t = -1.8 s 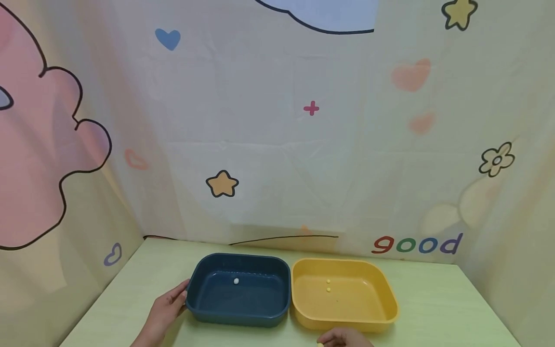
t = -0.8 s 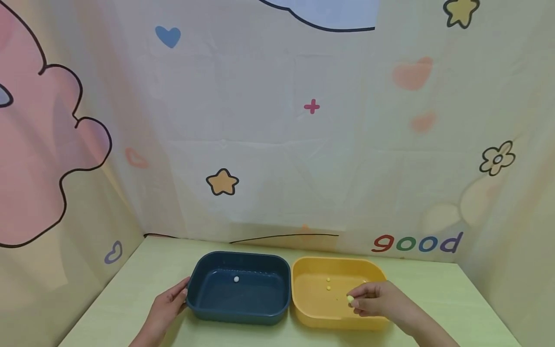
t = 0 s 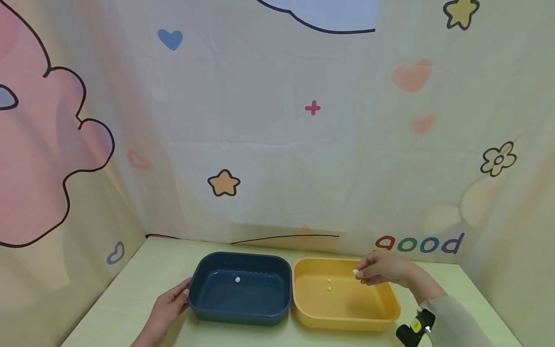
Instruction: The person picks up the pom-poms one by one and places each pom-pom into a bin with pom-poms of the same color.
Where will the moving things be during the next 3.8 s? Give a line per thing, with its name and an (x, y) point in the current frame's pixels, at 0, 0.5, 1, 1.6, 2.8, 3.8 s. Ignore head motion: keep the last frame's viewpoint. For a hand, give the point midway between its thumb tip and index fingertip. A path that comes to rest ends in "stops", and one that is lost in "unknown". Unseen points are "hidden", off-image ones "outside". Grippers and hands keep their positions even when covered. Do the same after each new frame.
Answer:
yellow pom-pom: (356, 273) (350, 272) (347, 276) (344, 285) (333, 283) (333, 283)
right hand: (353, 268) (349, 266) (346, 269) (342, 279) (345, 264) (321, 317)

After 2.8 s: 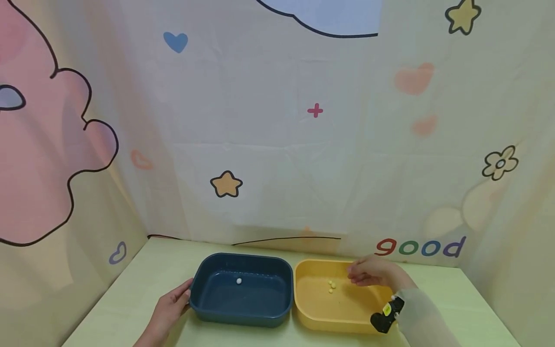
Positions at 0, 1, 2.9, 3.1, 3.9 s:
right hand: (346, 266) (322, 318) unknown

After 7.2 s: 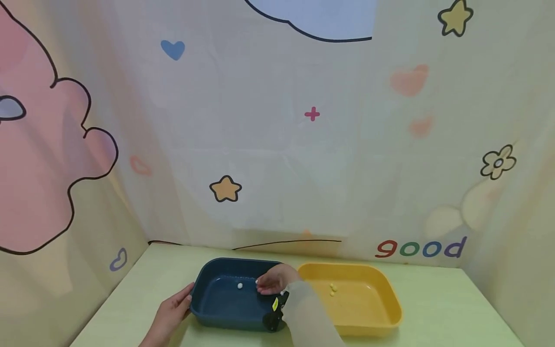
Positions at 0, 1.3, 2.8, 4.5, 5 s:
small white pom-pom: (258, 281) (247, 290) stops
right hand: (259, 275) (261, 269) (269, 285) unknown

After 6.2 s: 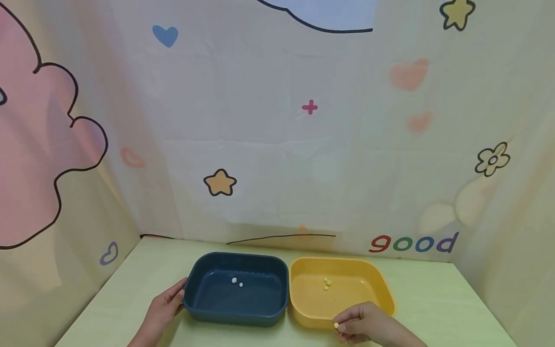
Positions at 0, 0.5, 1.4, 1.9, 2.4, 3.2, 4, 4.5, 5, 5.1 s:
yellow pom-pom: (336, 326) (349, 295) (350, 271) (347, 271) (345, 277) (338, 285) (330, 287) stops
right hand: (334, 317) (347, 289) (347, 266) (344, 266) (343, 272) (336, 280) (342, 272) (344, 265) (335, 295) (334, 299)

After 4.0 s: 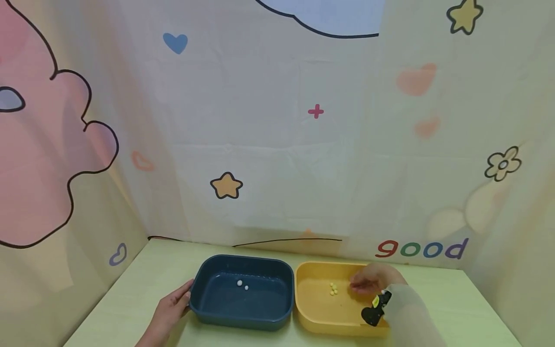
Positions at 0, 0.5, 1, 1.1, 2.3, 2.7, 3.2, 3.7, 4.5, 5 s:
yellow pom-pom: hidden hidden hidden hidden hidden hidden hidden hidden (334, 330) (344, 302)
right hand: (348, 277) (350, 270) (341, 300) (340, 304) (290, 344) outside outside (298, 343) (332, 323) (341, 296)

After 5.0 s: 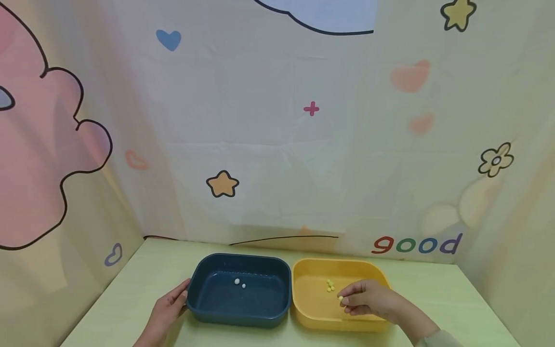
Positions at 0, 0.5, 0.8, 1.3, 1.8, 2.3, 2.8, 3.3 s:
yellow pom-pom: (341, 299) (347, 285) (347, 282) (346, 276) (345, 280) (341, 287) (334, 284) (334, 284)
right hand: (338, 292) (343, 280) (345, 276) (343, 270) (341, 275) (340, 280) (340, 271) (333, 267)

